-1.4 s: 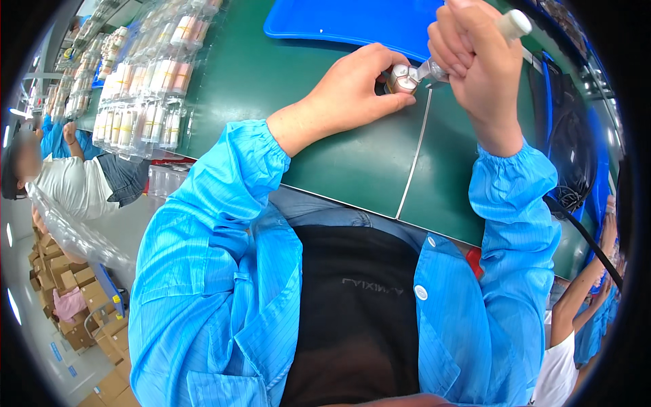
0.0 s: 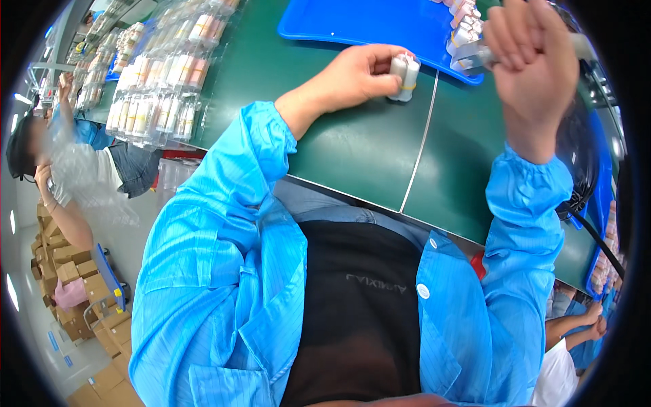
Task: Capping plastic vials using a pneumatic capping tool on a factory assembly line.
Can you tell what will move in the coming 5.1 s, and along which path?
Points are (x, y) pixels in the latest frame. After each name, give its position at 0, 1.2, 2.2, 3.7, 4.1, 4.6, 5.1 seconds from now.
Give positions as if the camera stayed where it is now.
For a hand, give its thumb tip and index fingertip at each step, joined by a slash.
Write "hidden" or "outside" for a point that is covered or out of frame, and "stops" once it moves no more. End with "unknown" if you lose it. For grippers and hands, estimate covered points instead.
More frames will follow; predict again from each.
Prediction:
handheld capping tool: (521, 52) (521, 63) hidden (551, 63) (463, 68) (493, 49) (465, 74)
banded bundle of vials: (403, 77) (130, 52) hidden hidden hidden hidden hidden
banded bundle of vials: hidden (468, 61) (468, 61) (368, 20) (394, 73) (404, 77) (400, 87)
left hand: (400, 81)/(415, 60) (144, 49)/(138, 54) (435, 5)/outside (389, 26)/outside (404, 87)/(403, 59) (407, 102)/(408, 66) (408, 108)/(407, 78)

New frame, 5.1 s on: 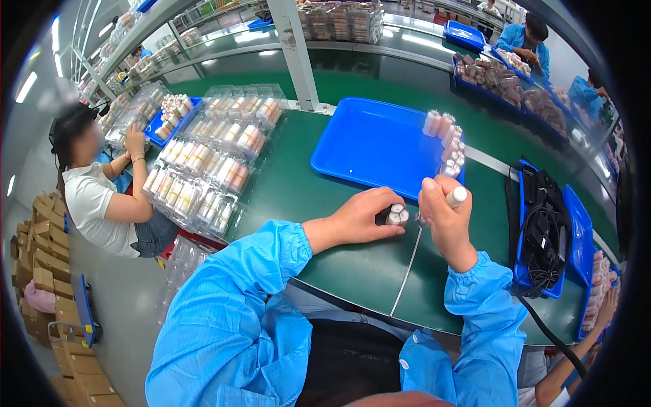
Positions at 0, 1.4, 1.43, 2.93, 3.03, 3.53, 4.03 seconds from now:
handheld capping tool: (441, 207) (447, 194) (454, 192) (448, 195) (464, 189) (436, 198) (478, 190)
banded bundle of vials: (396, 216) (402, 214) (401, 214) (399, 216) (400, 215) (399, 214) (377, 196)
left hand: (400, 232)/(402, 208) (402, 226)/(410, 200) (400, 226)/(410, 199) (399, 231)/(409, 205) (395, 230)/(410, 205) (396, 230)/(410, 204) (373, 181)/(396, 184)
right hand: (424, 180)/(433, 207) (448, 157)/(452, 190) (457, 154)/(459, 188) (488, 173)/(469, 192) (500, 155)/(484, 182) (473, 179)/(454, 197) (481, 149)/(483, 190)

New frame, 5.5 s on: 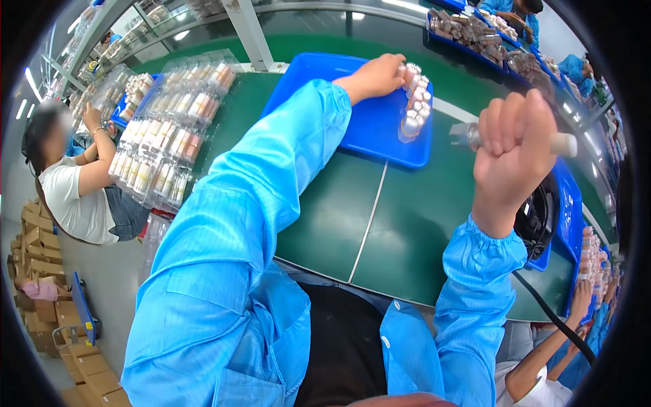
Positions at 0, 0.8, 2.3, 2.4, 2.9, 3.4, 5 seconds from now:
handheld capping tool: (512, 139) (394, 151) (418, 143) (403, 146) (395, 141) (423, 155) (455, 138)
banded bundle of vials: (401, 71) (361, 172) (358, 174) (358, 175) (362, 167) (177, 59) hidden
banded bundle of vials: (411, 125) (411, 125) (411, 125) (411, 125) (411, 125) (411, 125) (372, 152)
left hand: (404, 78)/(403, 56) (366, 192)/(368, 159) (344, 184)/(369, 148) (344, 187)/(366, 156) (351, 190)/(369, 162) (179, 66)/(171, 50) (377, 167)/(369, 132)
right hand: (540, 93)/(524, 134) (386, 111)/(395, 145) (471, 118)/(447, 144) (445, 121)/(428, 147) (382, 105)/(387, 132) (422, 107)/(429, 148) (490, 106)/(468, 133)

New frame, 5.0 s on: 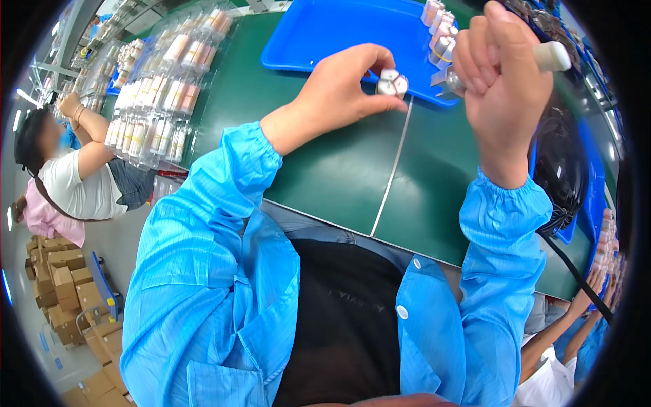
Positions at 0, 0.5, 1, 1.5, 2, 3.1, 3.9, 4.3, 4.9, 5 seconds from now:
handheld capping tool: (498, 69) (423, 79) (436, 71) (438, 71) (427, 74) (489, 79) (568, 82) (546, 72) (434, 75) (429, 77)
banded bundle of vials: (392, 85) (365, 104) (369, 106) (367, 113) (372, 111) outside hidden hidden hidden hidden
banded bundle of vials: (444, 52) (444, 52) (444, 52) (444, 52) (444, 52) (444, 52) (444, 52) (437, 50) (374, 106) (372, 106)
left hand: (398, 103)/(387, 64) (393, 124)/(385, 84) (390, 130)/(382, 92) (382, 128)/(388, 96) (387, 131)/(390, 98) outside (388, 9)/outside (442, 65)/(427, 34) (383, 122)/(384, 86) (383, 123)/(385, 87)
right hand: (538, 39)/(513, 65) (403, 33)/(420, 75) (488, 53)/(464, 77) (437, 18)/(448, 66) (468, 59)/(453, 84) (492, 22)/(498, 72) unknown

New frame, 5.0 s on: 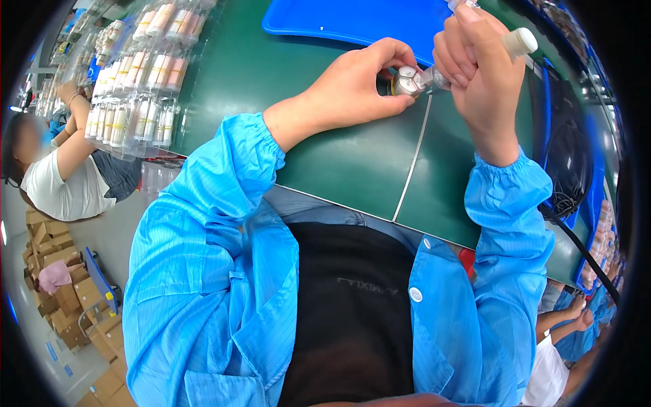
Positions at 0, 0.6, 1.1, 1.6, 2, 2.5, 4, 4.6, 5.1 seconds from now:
handheld capping tool: (475, 61) (511, 60) (472, 57) (515, 61) (474, 55) (524, 63) hidden (515, 56) (472, 56)
banded bundle of vials: hidden hidden hidden hidden hidden hidden (457, 2) (407, 70) (408, 73)
left hand: (408, 100)/(411, 62) (400, 97)/(418, 59) (410, 108)/(408, 68) (407, 106)/(417, 64) (407, 111)/(413, 67) (401, 81)/(411, 67) (467, 21)/outside (419, 91)/(412, 51) (419, 95)/(404, 59)
right hand: (530, 48)/(505, 69) (564, 35)/(540, 65) (524, 38)/(504, 63) (555, 29)/(538, 62) (527, 33)/(507, 58) (538, 2)/(537, 54) unknown

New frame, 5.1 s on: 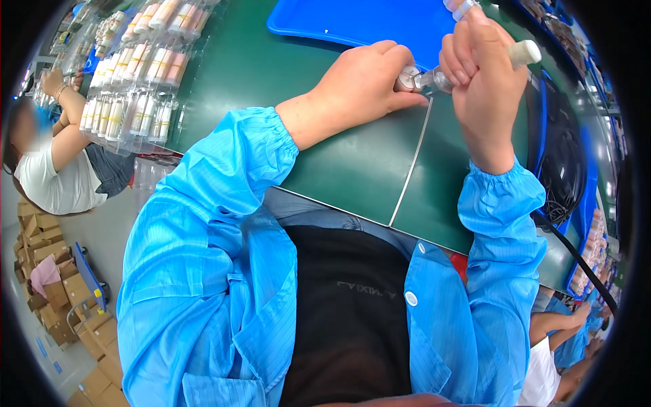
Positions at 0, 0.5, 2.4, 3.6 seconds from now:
handheld capping tool: (476, 68) (518, 74) (521, 63) (602, 123)
banded bundle of vials: (409, 80) (412, 86) (395, 77) hidden
left hand: (419, 103)/(406, 66) (414, 104)/(428, 71) (393, 80)/(405, 59) outside
right hand: (531, 51)/(505, 73) (562, 48)/(542, 75) (523, 10)/(524, 53) unknown

